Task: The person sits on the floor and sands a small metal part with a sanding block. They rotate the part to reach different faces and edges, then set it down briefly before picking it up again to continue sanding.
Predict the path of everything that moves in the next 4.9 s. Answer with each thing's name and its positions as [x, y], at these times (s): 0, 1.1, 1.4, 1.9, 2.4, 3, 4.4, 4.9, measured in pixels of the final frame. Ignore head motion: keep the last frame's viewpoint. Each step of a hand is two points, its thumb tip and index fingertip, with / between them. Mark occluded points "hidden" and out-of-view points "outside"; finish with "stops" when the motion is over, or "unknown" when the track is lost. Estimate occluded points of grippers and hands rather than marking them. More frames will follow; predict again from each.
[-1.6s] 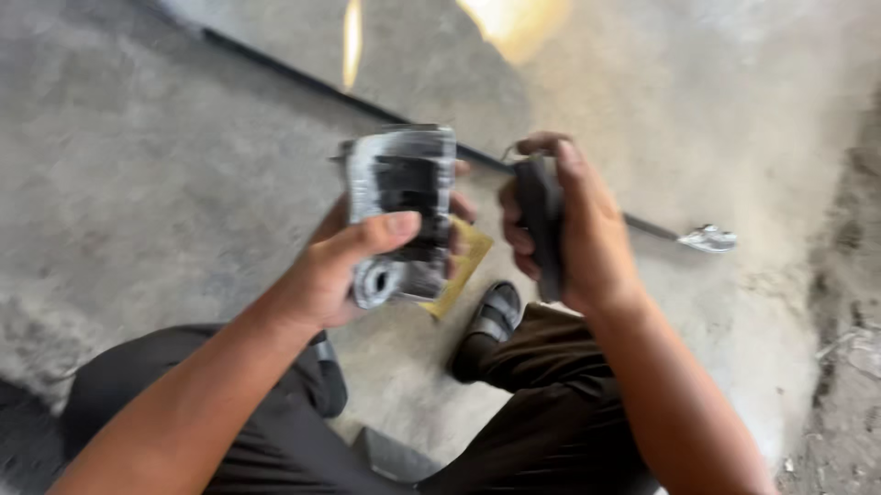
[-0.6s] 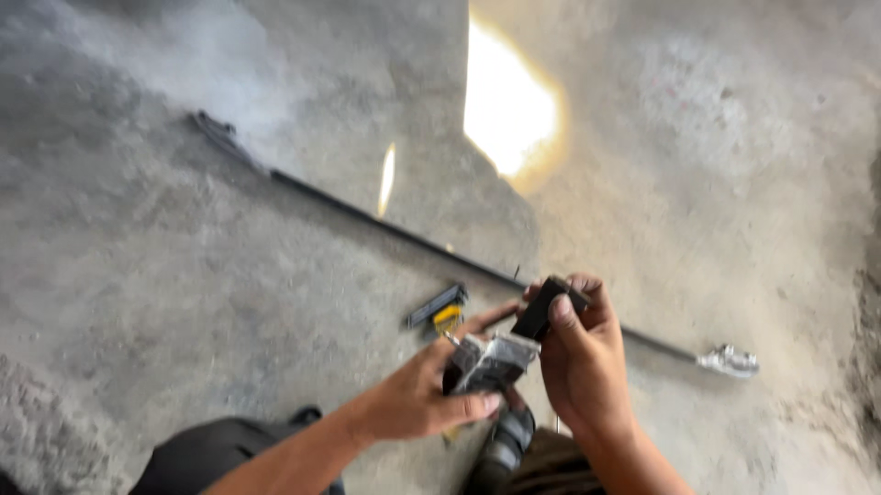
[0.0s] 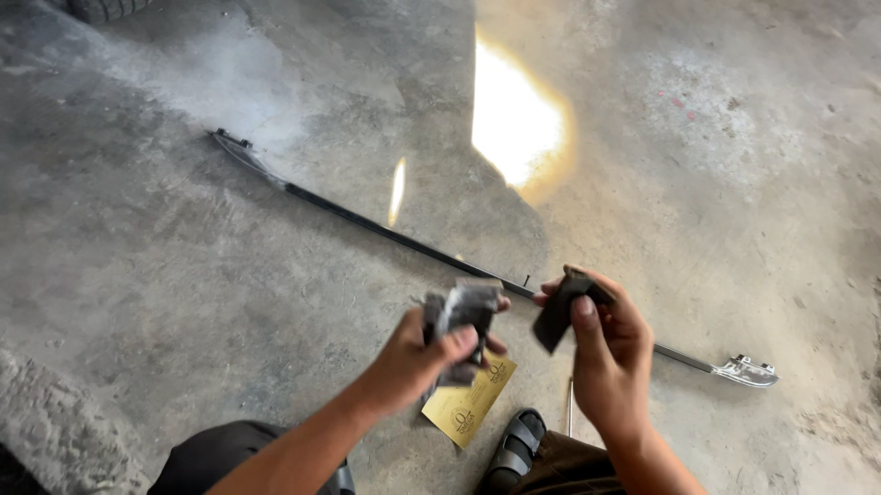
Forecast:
small grey cast metal bracket: [463, 325] [486, 378] [480, 376] [482, 363] [491, 360] [473, 388] [478, 392] [496, 403]
folded dark sandpaper block: [566, 308] [529, 432] [519, 432] [526, 430] [514, 418] [488, 423] [560, 436] [545, 465]
left hand: [476, 332]/[496, 306] [507, 409]/[508, 384] [507, 410]/[505, 385] [506, 379]/[498, 419] [489, 344]/[502, 364] [459, 322]/[491, 318] [479, 352]/[490, 337] [519, 428]/[512, 363]
right hand: [574, 309]/[563, 276] [539, 428]/[522, 408] [533, 435]/[518, 413] [538, 419]/[525, 411] [535, 408]/[525, 402] [515, 408]/[498, 399] [566, 437]/[569, 408] [532, 467]/[530, 450]

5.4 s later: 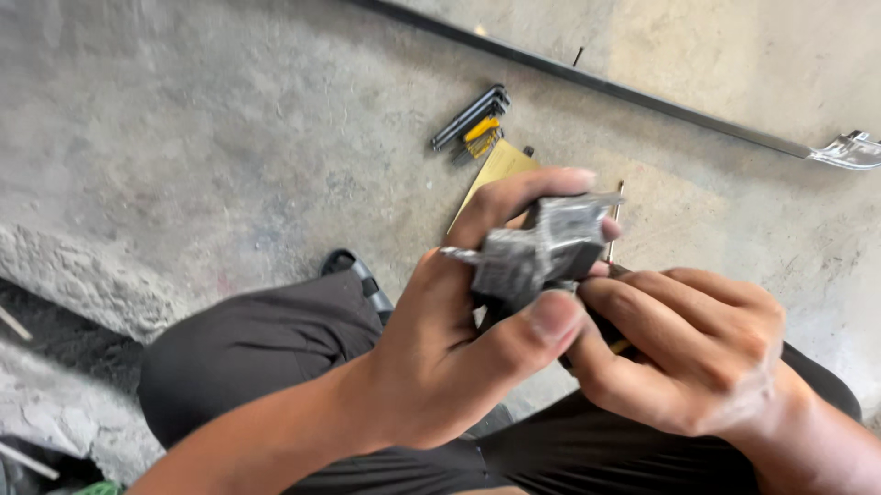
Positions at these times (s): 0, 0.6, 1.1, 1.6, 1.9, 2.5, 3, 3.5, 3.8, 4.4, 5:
small grey cast metal bracket: [541, 256] [536, 266] [556, 282] [556, 273] [548, 284] [532, 251] [531, 230] [536, 228] [537, 232] [542, 238] [533, 235]
folded dark sandpaper block: [606, 327] [606, 342] [614, 342] [621, 342] [609, 337] [586, 327] [577, 301] [575, 302] [574, 302] [566, 316] [558, 315]
left hand: [577, 309]/[576, 199] [584, 324]/[586, 205] [582, 352]/[584, 209] [599, 324]/[602, 197] [564, 332]/[576, 237] [556, 263]/[582, 182] [562, 220]/[573, 169] [550, 213]/[561, 176] [560, 212]/[571, 165] [572, 219]/[577, 183] [559, 201]/[572, 164]
right hand: [574, 316]/[577, 323] [576, 327]/[576, 338] [577, 339]/[597, 341] [584, 354]/[588, 349] [590, 383]/[578, 362] [565, 348]/[546, 320] [580, 326]/[548, 299] [585, 317]/[566, 292] [587, 330]/[556, 302] [584, 337]/[555, 302] [595, 323]/[566, 293]

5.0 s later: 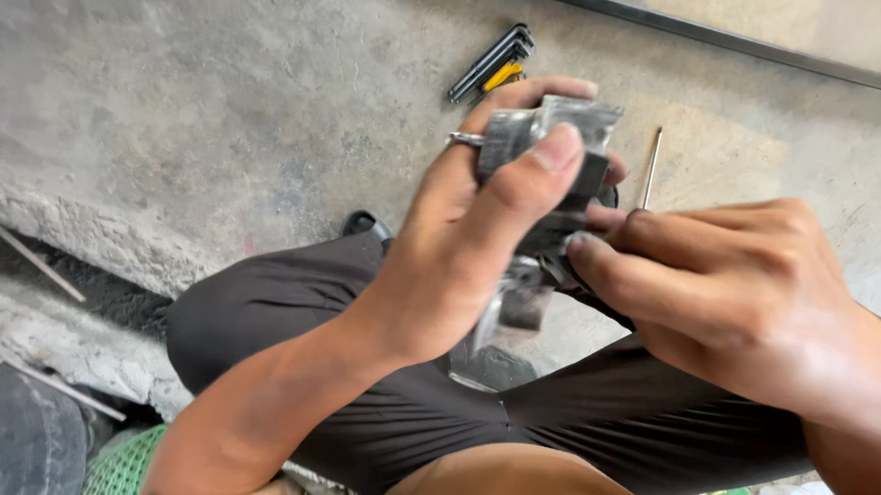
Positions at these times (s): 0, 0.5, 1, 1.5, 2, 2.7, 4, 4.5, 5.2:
small grey cast metal bracket: [545, 186] [535, 179] [527, 247] [553, 260] [587, 278] [603, 252] [530, 266] [498, 217] [531, 237]
folded dark sandpaper block: [575, 271] [620, 253] [646, 241] [641, 267] [645, 334] [657, 334] [738, 221] [628, 236] [572, 259]
left hand: [571, 145]/[593, 104] [569, 168]/[587, 92] [536, 326]/[552, 160] [582, 347]/[594, 179] [596, 361]/[630, 211] [647, 304]/[634, 181] [530, 370]/[585, 177] [453, 117]/[525, 87] [507, 133]/[552, 108]
right hand: [615, 279]/[583, 248] [674, 315]/[623, 267] [673, 273]/[647, 237] [602, 302]/[590, 291] [623, 345]/[619, 336] [629, 341]/[635, 339] [698, 231]/[786, 169] [624, 231]/[601, 208] [604, 259]/[584, 229]

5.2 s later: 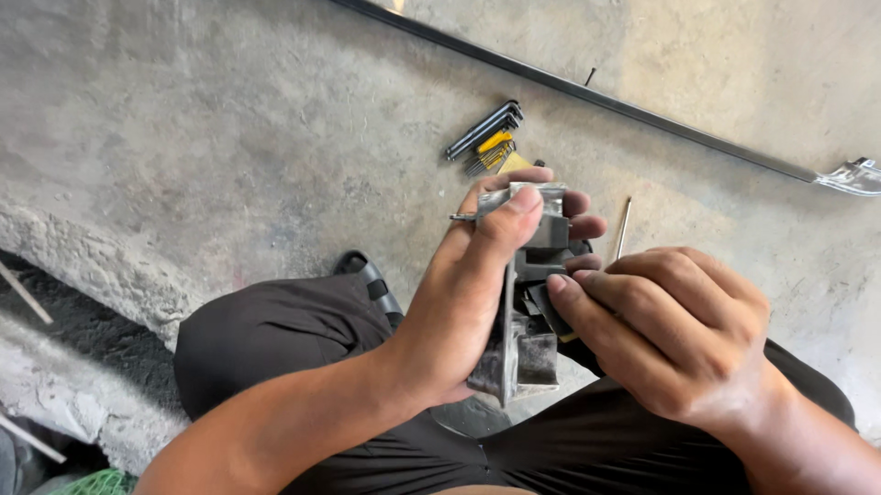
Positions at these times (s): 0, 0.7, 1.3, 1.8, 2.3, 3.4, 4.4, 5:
small grey cast metal bracket: [523, 282] [488, 268] [507, 264] [513, 249] [510, 238] [527, 256] [526, 229] [503, 232]
folded dark sandpaper block: [557, 305] [634, 288] [620, 241] [628, 227] [613, 221] [645, 226] [633, 192] [632, 272]
left hand: [509, 192]/[544, 175] [470, 180]/[504, 154] [579, 311]/[570, 235] [577, 277]/[580, 206] [577, 263]/[567, 213] [596, 270]/[599, 230] [592, 225]/[585, 184] [487, 150]/[542, 102]
right hand: [585, 307]/[568, 278] [713, 255]/[607, 208] [596, 261]/[607, 204] [632, 204]/[607, 205] [608, 220]/[590, 175] [654, 199]/[629, 184] [617, 199]/[615, 169] [656, 240]/[631, 233]

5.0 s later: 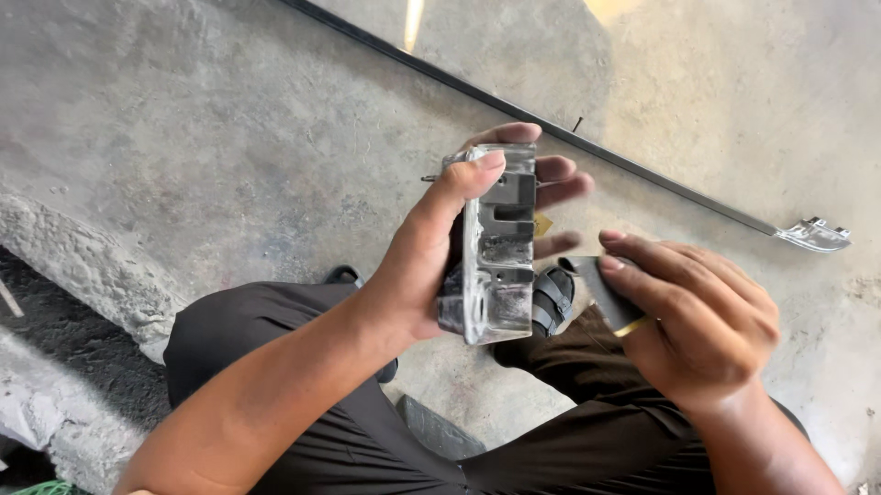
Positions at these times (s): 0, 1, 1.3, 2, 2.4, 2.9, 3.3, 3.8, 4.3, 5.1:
small grey cast metal bracket: [496, 243] [496, 290] [500, 283] [508, 289] [494, 296] [502, 292] [505, 306] [490, 339] [506, 334] [518, 311]
folded dark sandpaper block: [610, 290] [524, 333] [531, 338] [539, 335] [551, 344] [544, 375] [557, 383] [565, 388] [566, 361] [565, 354]
left hand: [488, 166]/[536, 134] [504, 235]/[530, 207] [536, 230]/[555, 194] [531, 236]/[555, 203] [528, 246]/[549, 214] [511, 315]/[546, 269] [523, 361]/[568, 290] [489, 387]/[564, 317] [502, 365]/[580, 314] [510, 338]/[585, 298]
right hand: [631, 263]/[610, 255] [556, 344]/[537, 307] [561, 350]/[537, 310] [564, 356]/[531, 319] [557, 361]/[530, 324] [549, 408]/[516, 360] [564, 421]/[537, 377] [571, 425]/[550, 381] [555, 391]/[539, 362] [559, 387]/[542, 355]

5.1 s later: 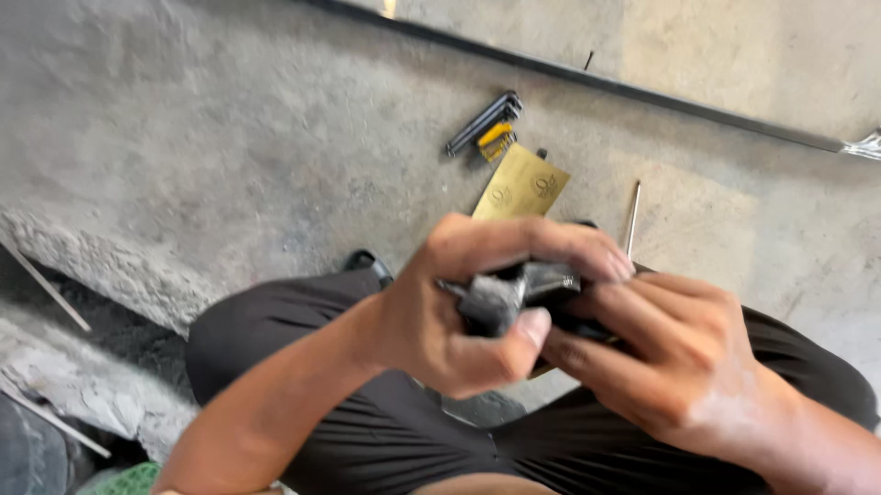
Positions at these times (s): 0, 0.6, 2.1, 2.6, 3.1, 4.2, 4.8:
small grey cast metal bracket: [512, 296] [518, 298] [524, 278] [517, 267] [526, 268] [424, 114] [409, 171]
folded dark sandpaper block: [578, 327] [595, 318] [594, 329] [581, 326] [582, 313] hidden hidden
left hand: [506, 325]/[586, 274] [535, 315]/[607, 267] [534, 297]/[603, 257] [529, 289]/[598, 239] [512, 294]/[585, 245] [463, 109]/[443, 64] [444, 161]/[427, 115]
right hand: [575, 360]/[552, 331] [597, 354]/[568, 323] [598, 365]/[565, 333] [600, 362]/[551, 326] [591, 349]/[559, 324] [581, 312]/[567, 288] [565, 368]/[547, 334]

